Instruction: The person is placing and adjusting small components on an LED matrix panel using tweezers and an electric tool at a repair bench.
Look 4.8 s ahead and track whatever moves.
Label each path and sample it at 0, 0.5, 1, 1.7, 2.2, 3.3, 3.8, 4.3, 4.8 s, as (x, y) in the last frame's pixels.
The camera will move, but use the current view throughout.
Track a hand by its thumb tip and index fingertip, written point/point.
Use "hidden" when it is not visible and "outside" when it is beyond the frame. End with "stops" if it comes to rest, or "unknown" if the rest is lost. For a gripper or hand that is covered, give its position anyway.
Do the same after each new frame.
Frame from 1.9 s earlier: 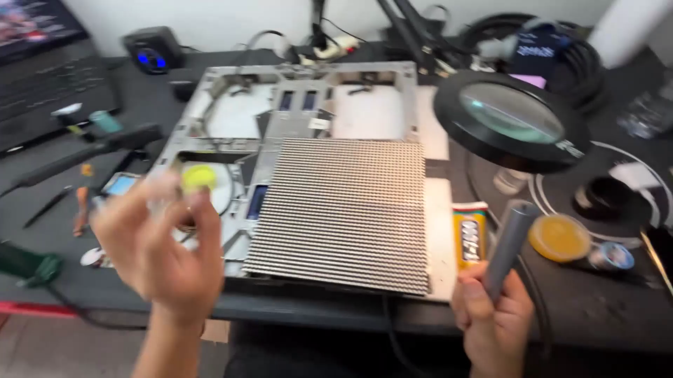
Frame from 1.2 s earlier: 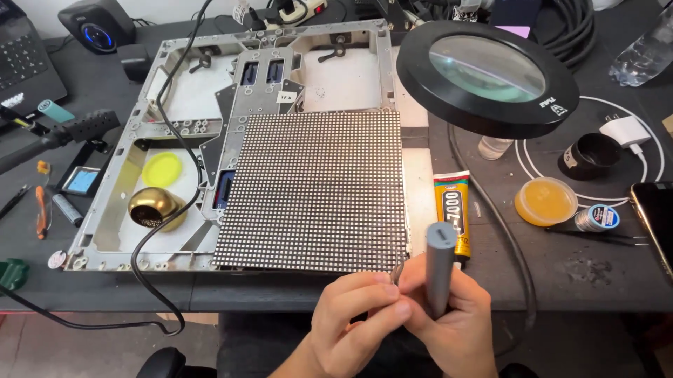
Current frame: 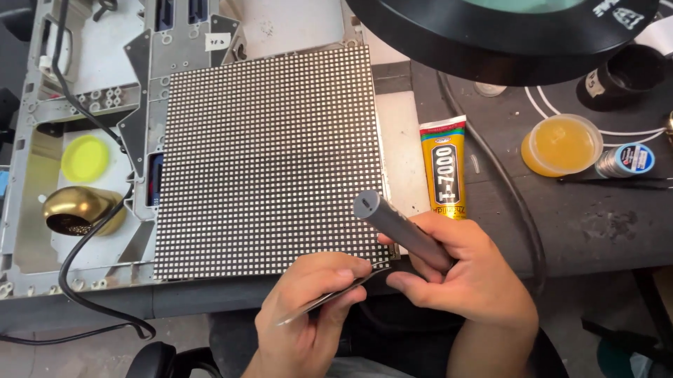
gray electric screwdriver: (405, 233) (396, 238) (395, 238) stops
silver perforated tweezers: (328, 297) (336, 293) (331, 289) (330, 298) (331, 300) (335, 308) (368, 317) (357, 326) (367, 326)
left hand: (359, 292)/(347, 279) (361, 282)/(357, 268) (359, 278)/(355, 268) (359, 285)/(355, 272) (359, 283)/(355, 274) (361, 289)/(357, 281) (381, 293)/(377, 282) (378, 308)/(367, 300) (383, 304)/(375, 295)
right hand: (389, 281)/(385, 245) (389, 278)/(391, 249) (388, 278)/(390, 249) (388, 275)/(390, 249) (388, 275)/(390, 252) (386, 274)/(391, 253) stops

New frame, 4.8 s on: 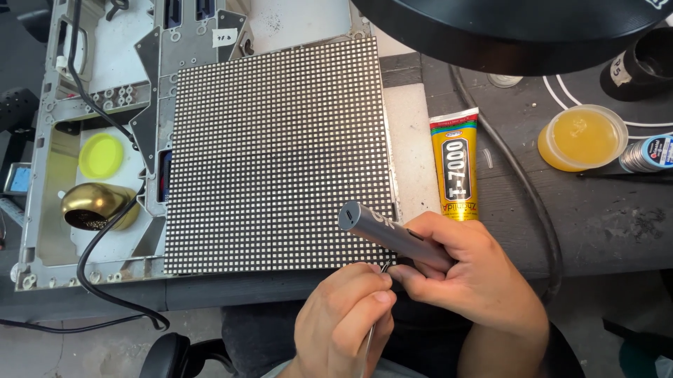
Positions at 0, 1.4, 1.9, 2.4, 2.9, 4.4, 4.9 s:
silver perforated tweezers: (371, 329) (377, 333) (386, 337) (393, 335) (390, 328) (371, 332) (377, 333)
left hand: (388, 306)/(380, 297) (394, 309)/(386, 298) (398, 315)/(394, 305) (404, 301)/(400, 297) (403, 296)/(399, 289) (381, 308)/(377, 309) (392, 310)/(384, 305)

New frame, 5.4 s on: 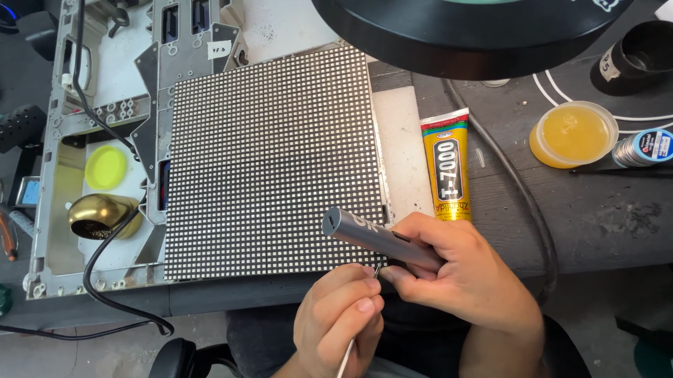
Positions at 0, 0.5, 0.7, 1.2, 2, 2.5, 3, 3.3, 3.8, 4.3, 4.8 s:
gray electric screwdriver: (385, 240) (384, 242) (385, 240) (384, 240) (385, 242) (385, 244) (394, 238) (474, 237) (391, 192) stops
silver perforated tweezers: (354, 334) (355, 335) (353, 336) (352, 335) (346, 337) (354, 340) (351, 336) (346, 338) stops
left hand: (372, 313)/(367, 304) (372, 304)/(367, 304) (372, 308)/(364, 307) (372, 306)/(364, 306) (366, 310)/(357, 306) (373, 299)/(364, 312) (368, 313)/(359, 307) (364, 305)/(355, 304) (357, 312)/(348, 308) stops
right hand: (387, 275)/(388, 259) (388, 274)/(387, 261) (387, 274)/(389, 261) (388, 275)/(390, 262) (385, 275)/(387, 259) (385, 275)/(384, 261) (405, 292)/(386, 248) (460, 289)/(421, 255) (395, 234)/(345, 231) (401, 230)/(341, 239) (401, 227)/(341, 236)

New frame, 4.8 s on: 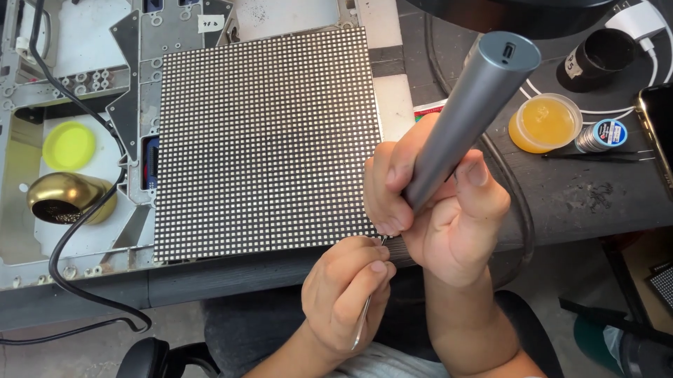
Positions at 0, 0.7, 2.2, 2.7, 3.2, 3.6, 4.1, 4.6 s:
gray electric screwdriver: (454, 131) (434, 137) outside outside outside outside outside outside
silver perforated tweezers: (369, 298) (368, 298) (392, 309) (571, 229) (608, 200) (604, 195) (600, 226) (592, 214)
left hand: (383, 268)/(377, 267) (382, 270)/(376, 268) (428, 285)/(420, 277) (586, 225)/(592, 215) (614, 202)/(619, 193) (614, 197)/(628, 186) (586, 228)/(607, 216) (584, 217)/(594, 208)
right hand: (474, 157)/(395, 181) (449, 176)/(387, 187) outside outside unknown

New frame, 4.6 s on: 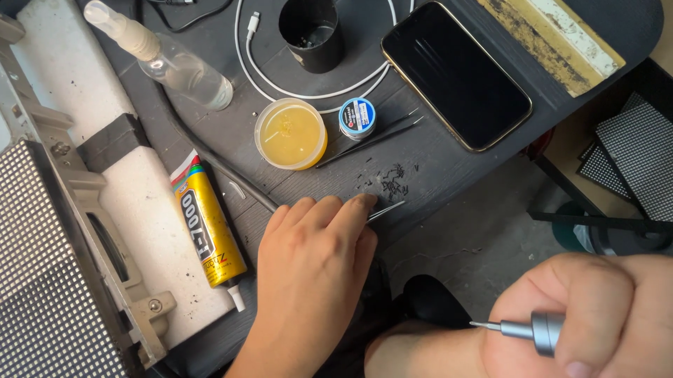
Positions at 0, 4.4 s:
silver perforated tweezers: (369, 217) outside
left hand: (362, 224)/(368, 209) outside
right hand: (609, 347)/(634, 371) (338, 324)/(359, 333)

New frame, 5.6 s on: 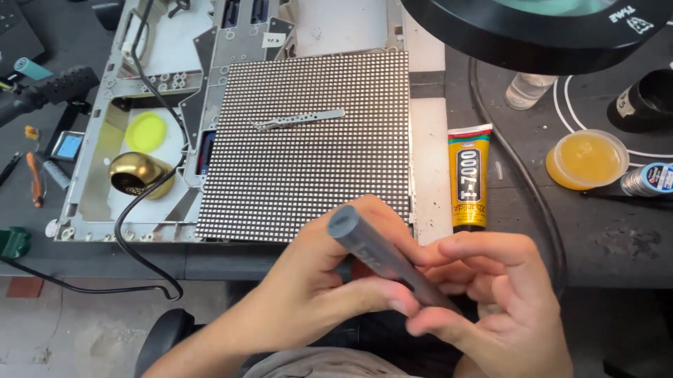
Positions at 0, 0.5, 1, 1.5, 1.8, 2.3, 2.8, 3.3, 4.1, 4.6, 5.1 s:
gray electric screwdriver: (391, 265) (317, 202) (365, 198) (371, 208) (379, 226) (385, 233) (400, 231) (276, 193) (239, 190) (248, 195) (260, 209)
left hand: (407, 296)/(419, 257) (396, 230)/(382, 156) (427, 226)/(401, 218) (429, 232)/(402, 227) (430, 238)/(418, 233) (438, 232)/(412, 238) (444, 253)/(443, 226) (340, 207)/(329, 182) (299, 199)/(292, 174) (307, 205)/(302, 175) (320, 212)/(307, 190)
right hand: (425, 326)/(455, 248) (415, 260)/(414, 238) (417, 256)/(417, 245) (418, 259)/(427, 250) (419, 257)/(436, 252) (421, 258)/(437, 254) (410, 259)/(438, 257) (407, 258)/(412, 244) stops

